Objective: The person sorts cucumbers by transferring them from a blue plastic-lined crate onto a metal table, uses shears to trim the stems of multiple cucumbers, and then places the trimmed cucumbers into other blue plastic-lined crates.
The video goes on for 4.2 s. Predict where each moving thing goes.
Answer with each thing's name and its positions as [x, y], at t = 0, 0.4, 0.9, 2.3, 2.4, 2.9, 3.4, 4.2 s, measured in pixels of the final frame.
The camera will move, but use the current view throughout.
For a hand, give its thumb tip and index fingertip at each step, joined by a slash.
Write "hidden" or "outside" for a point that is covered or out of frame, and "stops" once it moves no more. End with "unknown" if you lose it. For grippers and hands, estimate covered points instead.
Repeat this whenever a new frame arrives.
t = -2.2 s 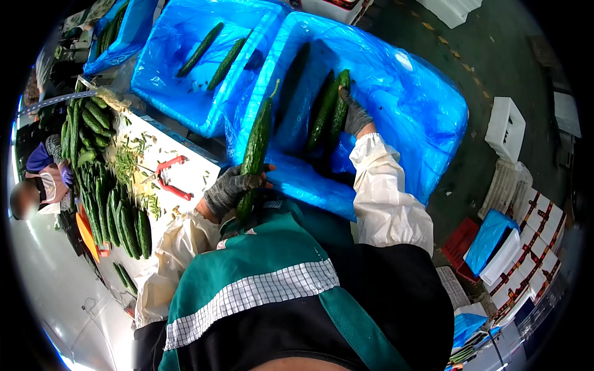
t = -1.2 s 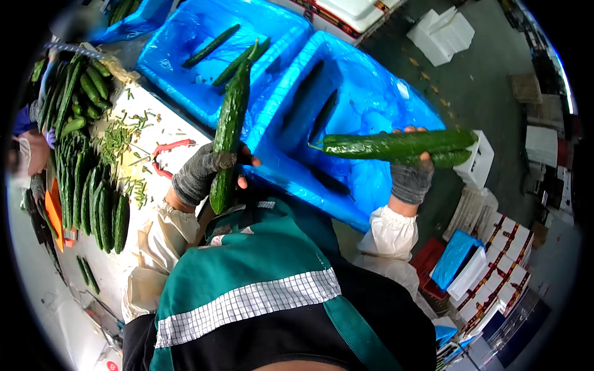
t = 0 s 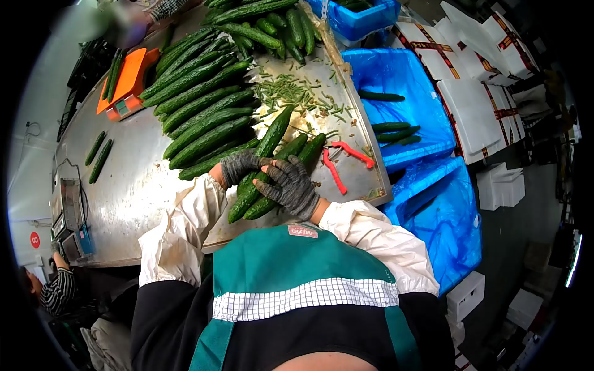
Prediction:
large green cucumber: [267, 145] [260, 148] [232, 165] [246, 178] stops
red-handled shears: [338, 158] [338, 158] [338, 158] [338, 158] [338, 158] [334, 147] [364, 185] [355, 177]
left hand: [269, 165]/[277, 163] [263, 159]/[268, 156] [229, 196]/[218, 183] [264, 204]/[254, 193] [291, 194]/[280, 175] [295, 187]/[283, 172] [291, 191]/[282, 176] [291, 192]/[281, 175]
right hand: [273, 187]/[256, 181] [274, 187]/[260, 177] [285, 209]/[260, 178] [340, 190]/[351, 164] [338, 186]/[349, 162] [335, 168]/[340, 146] [376, 200]/[373, 198] [361, 193]/[366, 181]

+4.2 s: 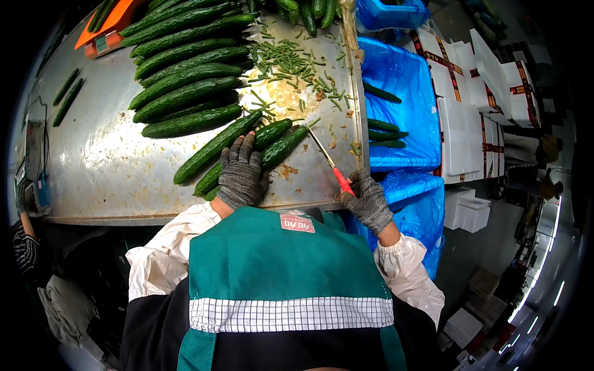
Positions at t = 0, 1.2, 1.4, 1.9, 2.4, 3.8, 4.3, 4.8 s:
large green cucumber: [216, 147] [216, 147] [216, 147] [216, 147] [216, 147] [210, 148] [221, 142] [203, 139]
pair of green cucumbers: [257, 156] [257, 156] [257, 156] [257, 156] [257, 156] [231, 170] [231, 171] [222, 168]
red-handled shears: [339, 175] [330, 163] [324, 156] [306, 142] [305, 142] [310, 124] stops
left hand: [264, 174]/[257, 153] [264, 174]/[257, 154] [263, 175]/[257, 156] [266, 176]/[256, 149] [262, 181]/[244, 135] [226, 194]/[215, 139] [211, 204]/[204, 150] [198, 190]/[195, 148]
right hand: [342, 194]/[350, 182] [332, 179]/[337, 170] [330, 168]/[334, 159] [308, 144]/[311, 143] [307, 150]/[310, 145] [234, 161]/[232, 126] [265, 172]/[219, 144] [253, 178]/[210, 141]

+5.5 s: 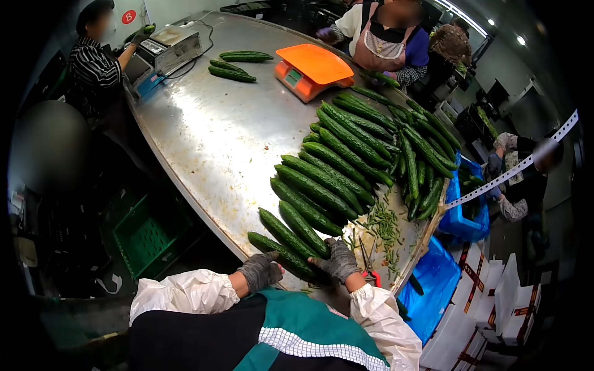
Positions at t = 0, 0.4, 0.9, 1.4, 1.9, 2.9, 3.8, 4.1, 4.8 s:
large green cucumber: [303, 229] [296, 231] [292, 233] [321, 162] [328, 165] hidden hidden hidden hidden
pair of green cucumbers: [288, 249] [284, 252] [281, 251] [319, 195] [326, 177] hidden hidden hidden hidden
thick green cucumber: hidden hidden hidden hidden hidden [359, 369] outside outside outside
left hand: [279, 252]/[281, 261] [284, 250]/[286, 260] [285, 259]/[287, 258] [320, 194]/[320, 186] [323, 162]/[324, 177] [291, 158]/[294, 167] [385, 262]/[381, 253] [383, 350]/[393, 346] outside
right hand: [310, 263]/[329, 239] [302, 258]/[317, 245] [299, 265]/[309, 244] [340, 198]/[345, 172] [350, 174]/[360, 158] outside [355, 360]/[348, 361] outside outside

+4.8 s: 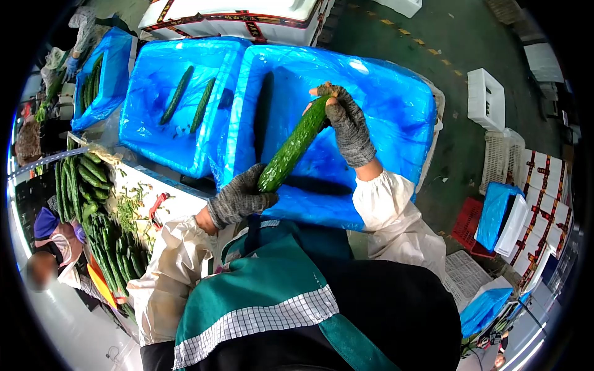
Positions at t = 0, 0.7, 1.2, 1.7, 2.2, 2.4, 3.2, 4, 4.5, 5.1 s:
thick green cucumber: [297, 144] [179, 165] [159, 187] [166, 184] [199, 166] [199, 166] [190, 175] [133, 204] [127, 249] [98, 313]
slender dark cucumber: [264, 111] [264, 111] [264, 111] [264, 111] [268, 119] [277, 121] [287, 157] [189, 178] [175, 227] [114, 283]
left hand: [277, 198]/[276, 173] [188, 207]/[199, 194] [171, 190]/[193, 181] [184, 188]/[199, 177] [230, 170]/[234, 168] [225, 170]/[233, 171] [214, 182]/[237, 163] [173, 208]/[194, 177] [156, 268]/[176, 256] [131, 308]/[129, 284]
right hand: [329, 98]/[315, 93] [264, 145]/[269, 141] [252, 140]/[270, 127] [259, 147]/[273, 139] [253, 155]/[268, 132] [271, 159]/[285, 134] [308, 213]/[298, 195] [260, 193]/[255, 186] [164, 165]/[159, 149] [324, 144]/[337, 131]

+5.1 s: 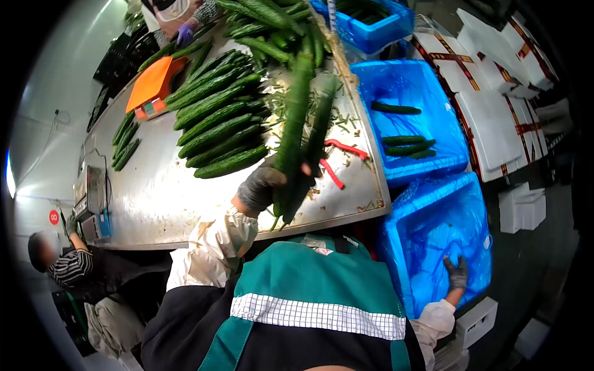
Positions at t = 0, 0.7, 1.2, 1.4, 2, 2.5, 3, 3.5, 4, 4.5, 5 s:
red-handled shears: [332, 156] [325, 149] [325, 158] [312, 169] [307, 172] [308, 171] [307, 171] stops
thick green cucumber: [291, 130] [180, 163] [179, 148] [181, 143] [188, 138] [193, 138] [197, 137] [192, 130] [195, 132] stops
slender dark cucumber: [314, 144] [186, 152] [180, 130] [186, 121] [199, 113] [210, 112] [213, 115] [206, 107] [211, 105] [212, 104] [218, 103]
left hand: [283, 181]/[311, 166] [185, 162]/[189, 143] [187, 147]/[190, 126] [196, 143]/[194, 120] [211, 140]/[207, 112] [219, 140]/[214, 113] [223, 139]/[218, 120] [217, 126]/[212, 108] [228, 133]/[222, 106] [236, 136]/[226, 108] [240, 136]/[230, 109]
right hand: [452, 256]/[454, 256] [322, 172]/[331, 146] [324, 167]/[330, 154] [338, 178]/[319, 167] [323, 183]/[306, 178] [318, 178]/[305, 172] [312, 176]/[303, 173] [313, 186]/[301, 176] [314, 182]/[301, 176] stops

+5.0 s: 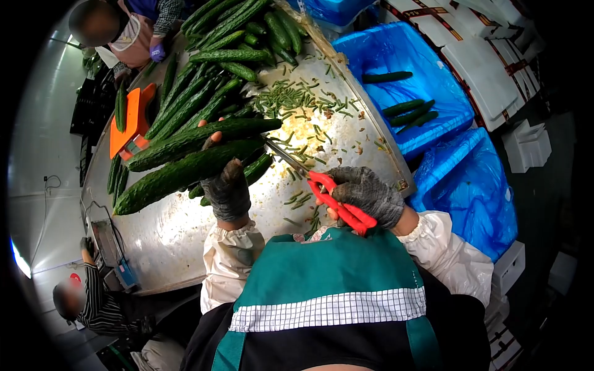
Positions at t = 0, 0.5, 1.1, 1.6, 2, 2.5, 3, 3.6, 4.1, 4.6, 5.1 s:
red-handled shears: [323, 185] [344, 167] [340, 160] [339, 155] [339, 154] [338, 152] [349, 154] stops
thick green cucumber: [187, 173] [167, 156] [166, 130] [173, 128] [182, 124] [182, 124] hidden hidden hidden hidden hidden
slender dark cucumber: [202, 138] [193, 139] [169, 116] [160, 125] [160, 125] [160, 125] hidden hidden hidden hidden hidden
green cucumber with yellow tip: hidden hidden hidden hidden hidden hidden [448, 239] [448, 239] [456, 230] [509, 242] [518, 258]
left hand: [240, 162]/[218, 132] [171, 141]/[172, 129] [166, 112]/[175, 105] [168, 113]/[193, 112] [184, 123]/[195, 135] [195, 138]/[201, 148] [212, 161]/[203, 154] [262, 134]/[256, 120] [337, 152]/[343, 137] [458, 211]/[480, 200] [480, 223]/[466, 223]
right hand: [333, 193]/[316, 184] [351, 172]/[341, 167] [342, 180]/[346, 152] [341, 176]/[345, 145] [342, 179]/[346, 145] [342, 183]/[348, 148] [444, 199]/[454, 192] [430, 237]/[430, 232] [434, 238]/[434, 230] [475, 254]/[479, 239] [471, 263]/[473, 242]

